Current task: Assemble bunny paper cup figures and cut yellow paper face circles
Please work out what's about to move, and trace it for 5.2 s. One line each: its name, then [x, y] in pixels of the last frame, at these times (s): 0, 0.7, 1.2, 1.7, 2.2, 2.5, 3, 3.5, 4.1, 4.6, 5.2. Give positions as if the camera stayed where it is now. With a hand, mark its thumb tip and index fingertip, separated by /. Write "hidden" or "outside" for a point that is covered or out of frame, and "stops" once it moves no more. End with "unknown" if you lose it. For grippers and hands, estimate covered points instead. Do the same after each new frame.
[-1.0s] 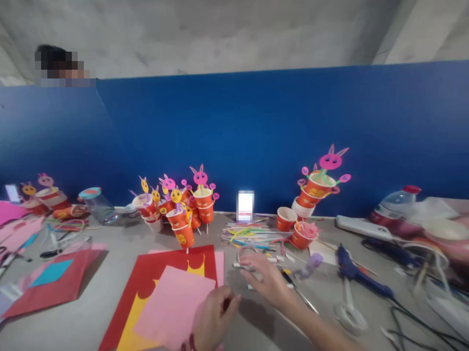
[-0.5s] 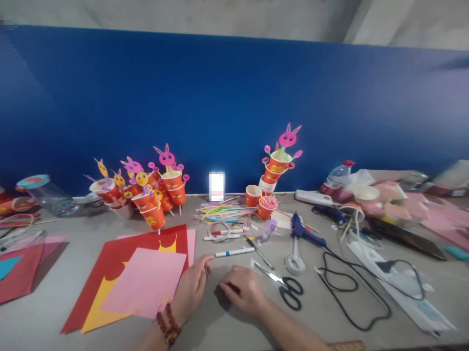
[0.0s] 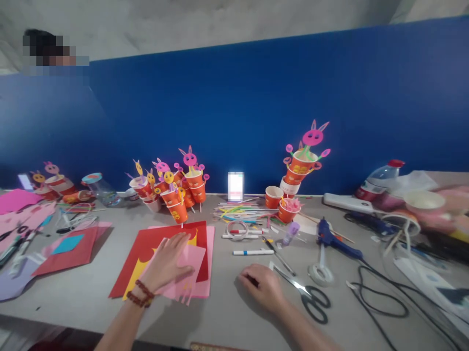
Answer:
yellow paper sheet with round cutouts: [138, 273] [154, 298] [175, 281] [182, 283] [172, 295] [209, 303] [242, 316] [251, 311] [248, 312] [244, 308] [243, 311]
pink paper sheet with slits: [174, 272] [173, 271] [159, 266] [159, 275] [153, 277] [161, 276] [176, 272] [171, 268] stops
left hand: [197, 268]/[195, 237] [193, 252]/[191, 244] [161, 231]/[163, 231] [166, 236]/[168, 244] [167, 235]/[165, 245] [178, 234]/[176, 243] [204, 257]/[206, 243] [203, 270]/[209, 249] [223, 309]/[231, 284] [220, 304]/[227, 282] [222, 296]/[227, 271]
right hand: [242, 276]/[243, 286] [243, 275]/[244, 285] [243, 274]/[241, 283] [183, 260]/[184, 244] [187, 260]/[186, 254] [229, 270]/[229, 273] [280, 307]/[279, 309] [289, 304]/[282, 302] [286, 297]/[279, 287] [273, 307]/[266, 300] [275, 317]/[267, 307]

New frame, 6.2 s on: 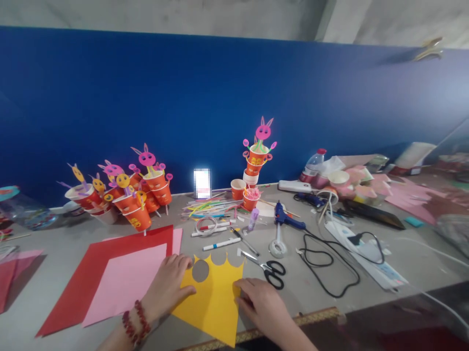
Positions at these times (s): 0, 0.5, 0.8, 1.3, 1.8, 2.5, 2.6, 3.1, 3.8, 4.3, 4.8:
yellow paper sheet with round cutouts: [213, 300] [209, 297] [204, 302] [196, 299] [201, 281] [196, 274] stops
small clear tape roll: [278, 249] [278, 249] [278, 249] [278, 249] [278, 249] [275, 249] [272, 254] [207, 272] [205, 265] [205, 265] [204, 277]
left hand: [193, 287]/[191, 272] [189, 277]/[191, 272] [188, 267]/[193, 268] [192, 264]/[199, 257] [199, 288]/[214, 271] [197, 296]/[204, 279] [196, 296]/[204, 280] [196, 294]/[199, 278] [204, 272]/[207, 256] [202, 275]/[200, 251] [202, 289]/[200, 264]
right hand: [242, 300]/[236, 292] [242, 299]/[235, 293] [240, 293]/[237, 301] [237, 300]/[229, 297] [242, 281]/[234, 278] [277, 253]/[277, 254] [275, 255]/[275, 257] [215, 282]/[208, 272] [215, 275]/[212, 255] [216, 275]/[213, 256] [212, 282]/[217, 275]

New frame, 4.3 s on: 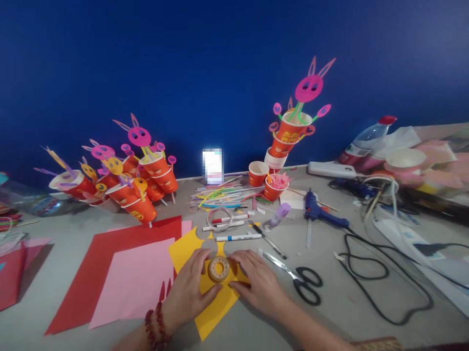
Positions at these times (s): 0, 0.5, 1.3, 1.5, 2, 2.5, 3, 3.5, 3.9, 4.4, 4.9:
small clear tape roll: [219, 269] [218, 285] stops
black-grip pen: [269, 241] [269, 241] [269, 241] [269, 241] [269, 241] [269, 241] [269, 241] [267, 234] [256, 256] [248, 262] [245, 263]
left hand: [216, 281]/[213, 253] [217, 297]/[213, 270] [217, 296]/[216, 275] [218, 296]/[218, 276] [219, 295]/[218, 275] [215, 317]/[223, 290] [217, 324]/[230, 296] [214, 324]/[232, 294] [213, 325]/[231, 297] stops
right hand: [233, 282]/[229, 260] [230, 293]/[235, 285] [228, 298]/[235, 288] [231, 300]/[235, 284] [235, 298]/[234, 277] [234, 297]/[235, 275] [260, 248]/[256, 246] [274, 250]/[259, 246] [255, 257]/[253, 261] [242, 256]/[243, 269] [239, 259]/[240, 274]

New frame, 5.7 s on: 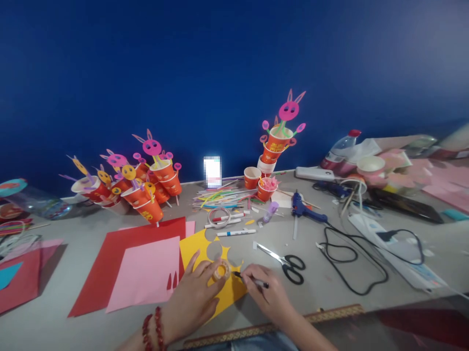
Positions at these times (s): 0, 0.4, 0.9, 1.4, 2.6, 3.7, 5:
black-grip pen: [251, 280] [250, 293] [236, 303] [248, 279] [239, 247] [205, 250] [248, 276]
left hand: [214, 294]/[233, 275] [207, 283]/[230, 277] [212, 282]/[230, 279] [207, 282]/[231, 278] [210, 291]/[230, 278] stops
right hand: [247, 276]/[246, 286] [248, 287]/[245, 298] [236, 298]/[230, 306] [246, 274]/[245, 285] [236, 239]/[234, 248] [207, 247]/[211, 255] [245, 263]/[234, 260]

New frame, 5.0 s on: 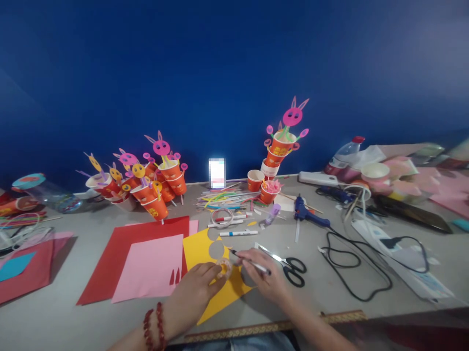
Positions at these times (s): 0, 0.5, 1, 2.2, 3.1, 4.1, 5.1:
black-grip pen: [250, 262] [241, 278] [242, 277] [222, 302] [238, 284] [237, 282] [203, 258]
left hand: [214, 288]/[231, 277] [221, 275]/[230, 272] [221, 266]/[226, 264] [217, 266]/[227, 263] [218, 267]/[226, 264] [232, 315]/[229, 276] [245, 342]/[230, 278]
right hand: [246, 261]/[236, 258] [241, 280]/[226, 265] [241, 279]/[226, 264] [218, 302]/[219, 308] [235, 281]/[224, 277] [239, 284]/[225, 273] [201, 261]/[205, 265]

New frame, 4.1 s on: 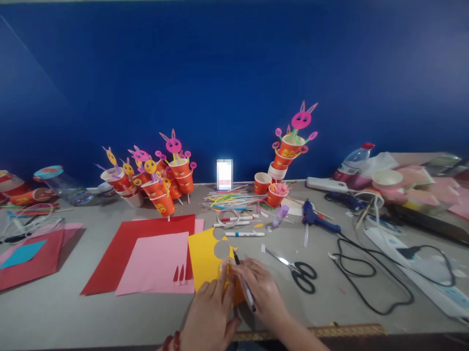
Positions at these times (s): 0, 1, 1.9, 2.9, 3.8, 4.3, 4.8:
small clear tape roll: [228, 270] [231, 268] [230, 269] [229, 268] [229, 268] [216, 242] [201, 214]
black-grip pen: [244, 281] [209, 255] [209, 253] [224, 242] [255, 245] [255, 270] [256, 268]
left hand: [238, 318]/[235, 277] [251, 348]/[236, 279] [253, 346]/[236, 277] [249, 345]/[236, 277] [235, 312]/[233, 274] [210, 252]/[216, 247] [201, 219]/[201, 217]
right hand: [246, 283]/[232, 271] [207, 257]/[211, 262] [207, 256]/[211, 260] [223, 241]/[225, 246] [250, 243]/[242, 244] [252, 271]/[240, 264] [254, 269]/[241, 260]

